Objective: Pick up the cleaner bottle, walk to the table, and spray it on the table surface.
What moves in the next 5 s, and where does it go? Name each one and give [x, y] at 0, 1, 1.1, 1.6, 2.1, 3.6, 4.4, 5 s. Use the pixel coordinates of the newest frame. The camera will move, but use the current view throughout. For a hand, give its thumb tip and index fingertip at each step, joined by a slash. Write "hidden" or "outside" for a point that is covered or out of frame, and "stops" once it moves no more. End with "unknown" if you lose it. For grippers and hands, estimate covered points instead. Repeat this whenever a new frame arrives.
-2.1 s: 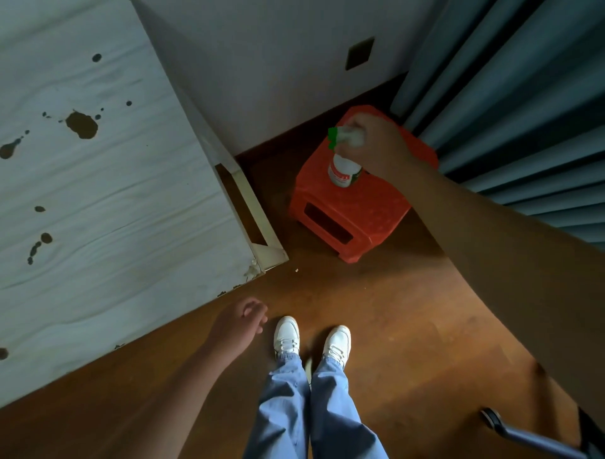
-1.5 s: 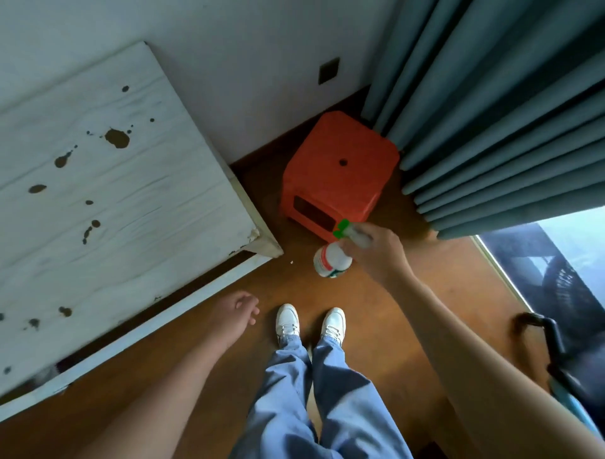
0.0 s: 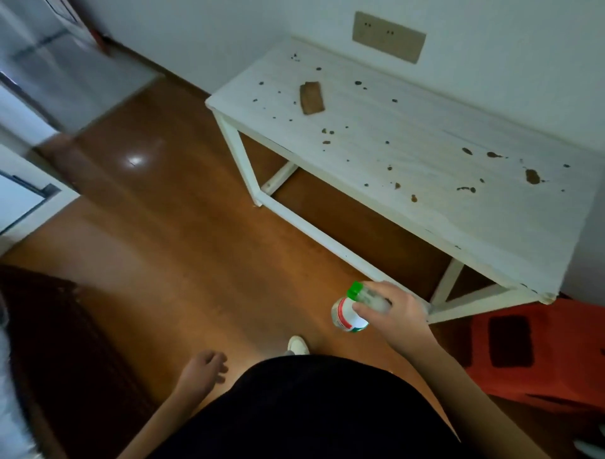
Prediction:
white spray bottle with green nozzle: [353, 310] [219, 170] [203, 158] [196, 120] [248, 78] [283, 89] [301, 100] [301, 94]
left hand: [222, 355]/[226, 365] [142, 273]/[150, 281] [134, 263]/[142, 269] [145, 162]/[147, 168] [208, 93]/[208, 101] [233, 102]/[237, 99] [239, 109]/[239, 105] [239, 107]/[239, 106]
right hand: [354, 304]/[361, 289] [214, 165]/[217, 157] [197, 151]/[201, 144] [193, 112]/[206, 110] [252, 67]/[259, 65] [290, 60]/[297, 70] [304, 67]/[307, 83] [307, 63]/[308, 75]

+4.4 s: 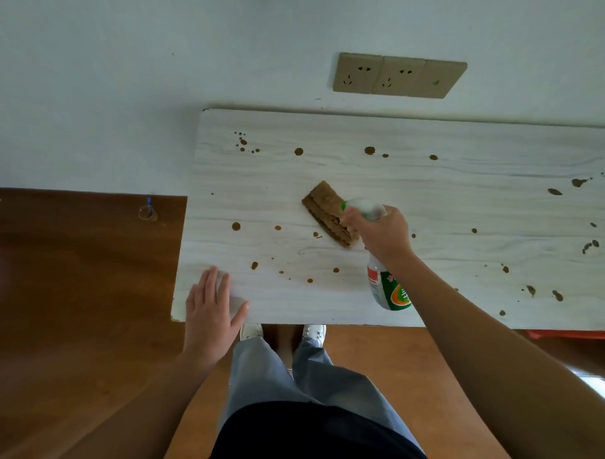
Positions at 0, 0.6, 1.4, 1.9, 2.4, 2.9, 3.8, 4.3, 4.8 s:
white spray bottle with green nozzle: [383, 268] [389, 267] [411, 303] [402, 285] [393, 269] [414, 296] [393, 255] [414, 280] [412, 282]
right hand: [346, 207]/[356, 224] [356, 204]/[366, 221] [385, 236]/[392, 258] [373, 218]/[377, 237] [364, 206]/[374, 229] [384, 229]/[390, 249] [356, 191]/[367, 208] [377, 211]/[386, 230] [382, 217]/[388, 236]

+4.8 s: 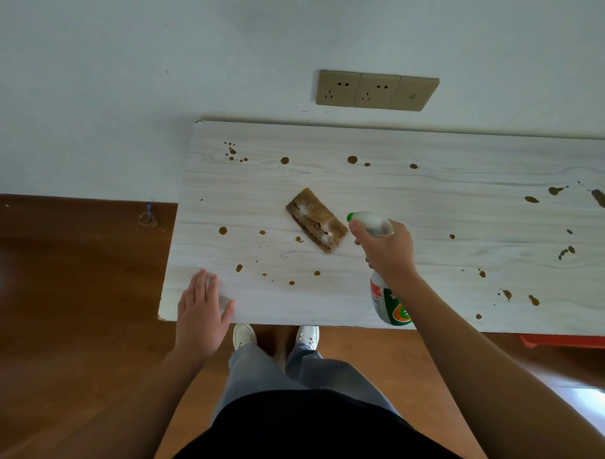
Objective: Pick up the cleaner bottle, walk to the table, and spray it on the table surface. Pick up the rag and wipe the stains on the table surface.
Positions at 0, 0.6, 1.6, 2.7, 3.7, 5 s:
white spray bottle with green nozzle: [386, 284] [374, 303] [199, 157] [197, 138] stops
folded brown rag: [317, 220] [317, 220] [317, 220] [317, 220] [317, 220] [291, 162]
left hand: [230, 308]/[213, 283] [230, 295]/[217, 275] [95, 278]/[104, 293] [144, 269]/[144, 279] [245, 293]/[223, 281] [218, 269]/[205, 251]
right hand: [352, 221]/[360, 240] [349, 254]/[361, 250] [158, 127]/[171, 112] [271, 314]/[266, 312] [334, 214]/[336, 205] [290, 164]/[289, 149]

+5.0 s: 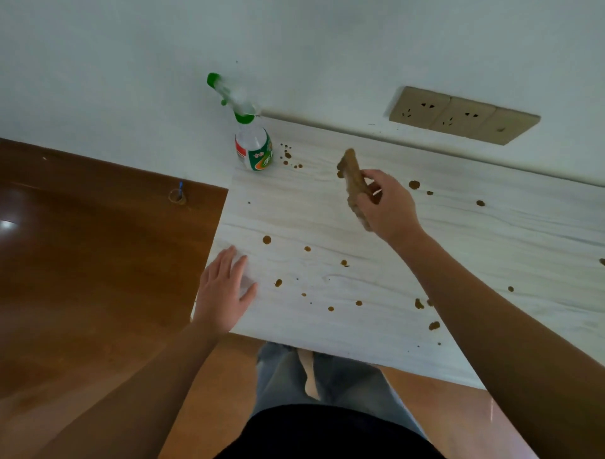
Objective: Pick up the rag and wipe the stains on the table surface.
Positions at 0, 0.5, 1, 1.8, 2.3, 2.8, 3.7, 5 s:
folded brown rag: [356, 187] [319, 210] [333, 232] [331, 229] [277, 263] [274, 301] [327, 281] [254, 194]
left hand: [257, 282]/[245, 260] [254, 281]/[242, 259] [254, 277]/[243, 255] [249, 281]/[242, 254] [242, 281]/[238, 259] [255, 335]/[242, 313] [256, 312]/[241, 289] [254, 299]/[244, 274]
right hand: [357, 191]/[357, 174] [318, 218]/[324, 197] [331, 244]/[337, 223] [328, 240]/[337, 220] [282, 280]/[283, 256] [281, 316]/[277, 292] [332, 296]/[331, 275] [259, 202]/[257, 184]

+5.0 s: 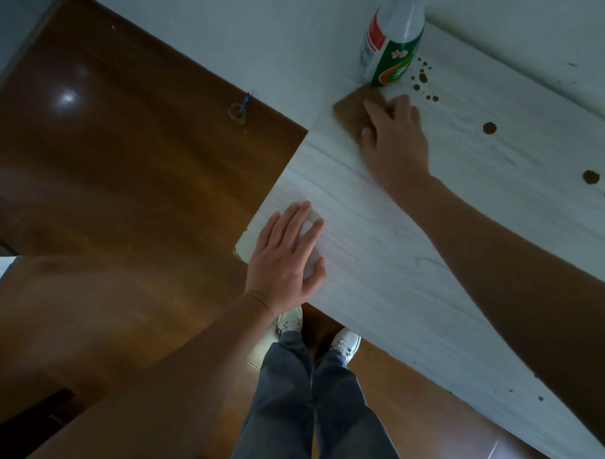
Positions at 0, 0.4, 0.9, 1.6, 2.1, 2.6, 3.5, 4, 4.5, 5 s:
folded brown rag: [361, 115] [312, 156] [268, 205] [212, 311] [293, 333] [519, 357] [508, 263] [586, 194] [565, 218] [574, 189]
left hand: [319, 252]/[314, 217] [319, 253]/[316, 218] [323, 262]/[315, 231] [221, 290]/[214, 271] [262, 268]/[252, 243] [381, 256]/[378, 225] [395, 243]/[395, 208] stops
right hand: [367, 127]/[372, 101] [331, 167]/[326, 140] [294, 196]/[287, 172] [254, 275]/[246, 251] [311, 294]/[309, 264] [470, 334]/[490, 309] [436, 264]/[442, 236] [492, 191]/[506, 168] [488, 229]/[498, 199] [430, 94]/[464, 53]

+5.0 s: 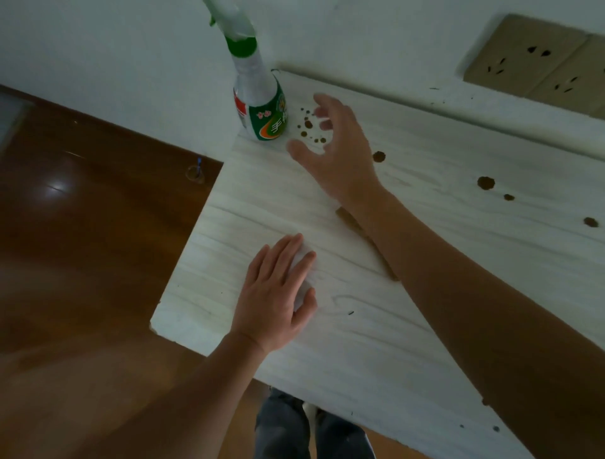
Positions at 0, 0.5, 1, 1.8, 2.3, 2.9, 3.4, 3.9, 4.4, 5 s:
white spray bottle with green nozzle: [255, 90] [274, 88] [481, 100] [486, 106] stops
folded brown rag: [365, 238] [365, 238] [365, 238] [381, 199] [291, 149] [264, 123] [292, 73] [267, 96] [216, 95] [230, 82]
left hand: [310, 286]/[307, 252] [307, 288]/[305, 254] [309, 288]/[307, 253] [292, 278]/[297, 244] [261, 254]/[265, 223] [261, 254]/[264, 223] [261, 253]/[266, 223] [261, 253]/[266, 224] stops
right hand: [291, 144]/[318, 103] [265, 121]/[293, 83] [450, 131]/[497, 102] [392, 222]/[404, 197] [333, 190]/[342, 162] [310, 173]/[321, 147] [332, 112]/[344, 93] [335, 148]/[337, 120] [276, 144]/[276, 120] [277, 112]/[279, 91]

